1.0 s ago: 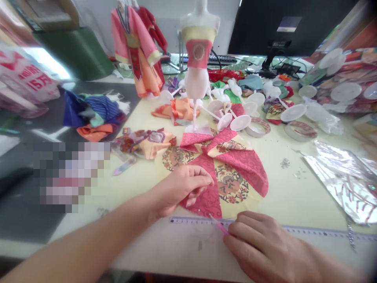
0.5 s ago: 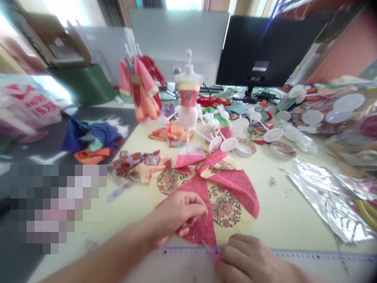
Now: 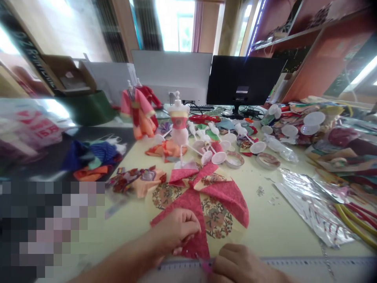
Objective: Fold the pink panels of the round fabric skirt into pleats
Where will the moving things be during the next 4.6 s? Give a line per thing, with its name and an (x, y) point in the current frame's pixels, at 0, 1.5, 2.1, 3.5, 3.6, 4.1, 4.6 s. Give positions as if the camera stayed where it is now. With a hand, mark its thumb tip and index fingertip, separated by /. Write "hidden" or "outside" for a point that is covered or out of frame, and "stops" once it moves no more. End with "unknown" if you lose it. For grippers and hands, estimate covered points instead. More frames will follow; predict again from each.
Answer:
pink applicator pen: (207, 268) (217, 282) (213, 279) (212, 279) (212, 279) (216, 271) (204, 270)
left hand: (203, 229)/(197, 232) (192, 248)/(188, 252) (191, 256)/(184, 253) (192, 256)/(193, 264) (192, 256)/(193, 264) (191, 248)/(189, 254) (193, 229)/(191, 231)
right hand: (210, 275)/(215, 281) outside outside outside outside outside outside/(195, 282)

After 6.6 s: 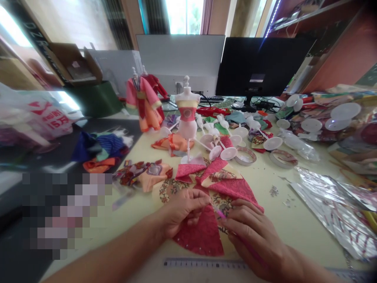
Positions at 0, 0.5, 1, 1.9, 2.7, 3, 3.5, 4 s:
pink applicator pen: (240, 236) (240, 234) (242, 236) outside outside stops
left hand: (214, 200)/(205, 204) (214, 199)/(205, 204) (213, 199)/(205, 203) (217, 223)/(205, 231) (213, 236)/(216, 244) (212, 236)/(218, 244) (215, 248)/(225, 255) (211, 257)/(215, 270)
right hand: (236, 232)/(221, 225) (235, 231)/(221, 227) (237, 229)/(225, 224) outside (256, 280)/outside (255, 278)/outside stops

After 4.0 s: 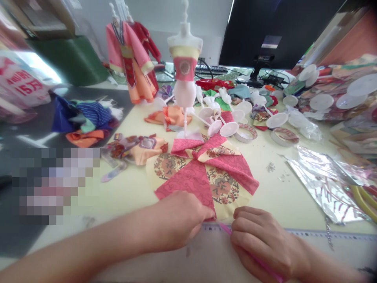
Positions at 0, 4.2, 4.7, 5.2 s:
pink applicator pen: (249, 250) hidden hidden (240, 215)

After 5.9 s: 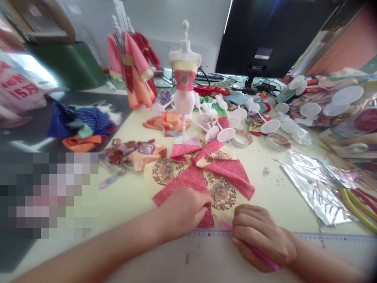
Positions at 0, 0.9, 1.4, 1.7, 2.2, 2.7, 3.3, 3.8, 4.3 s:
pink applicator pen: (248, 244) (246, 242) (250, 234) (247, 233) (256, 233) (266, 238) (267, 237) (257, 236) (242, 238)
left hand: (204, 207)/(207, 214) (205, 208)/(208, 212) (205, 209)/(208, 213) (205, 209)/(209, 213) (204, 209)/(211, 209) (190, 196)/(198, 197) (173, 191)/(185, 194) (180, 196)/(196, 195) (190, 205)/(191, 211)
right hand: (239, 233)/(234, 242) (237, 232)/(233, 240) (239, 228)/(238, 235) (237, 227)/(235, 235) (246, 227)/(244, 236) (253, 230)/(249, 240) (255, 230)/(252, 240) (246, 228)/(243, 238) (231, 233)/(228, 237)

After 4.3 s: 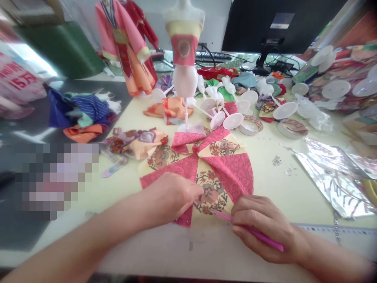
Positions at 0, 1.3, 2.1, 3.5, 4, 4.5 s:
left hand: (193, 195)/(195, 200) (203, 204)/(195, 207) (209, 209)/(200, 206) (187, 153)/(200, 159) (181, 148)/(203, 157) (178, 147)/(204, 153)

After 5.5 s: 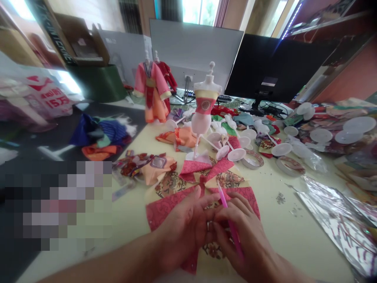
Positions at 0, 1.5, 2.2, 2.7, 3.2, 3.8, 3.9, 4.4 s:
pink applicator pen: (232, 223) (237, 220) (241, 213) (266, 227) (266, 238) (271, 240) (276, 241) outside
left hand: (200, 187)/(226, 200) (221, 221)/(215, 226) (226, 215)/(218, 225) (218, 210)/(216, 219) (218, 209)/(214, 220) (218, 208)/(214, 218) (214, 204)/(213, 215) (212, 201)/(210, 214)
right hand: (222, 223)/(217, 224) (227, 220)/(224, 219) (230, 219)/(227, 211) (254, 224)/(243, 210) (254, 235)/(248, 228) (260, 237)/(253, 230) (263, 239)/(257, 231) (276, 274)/(263, 272)

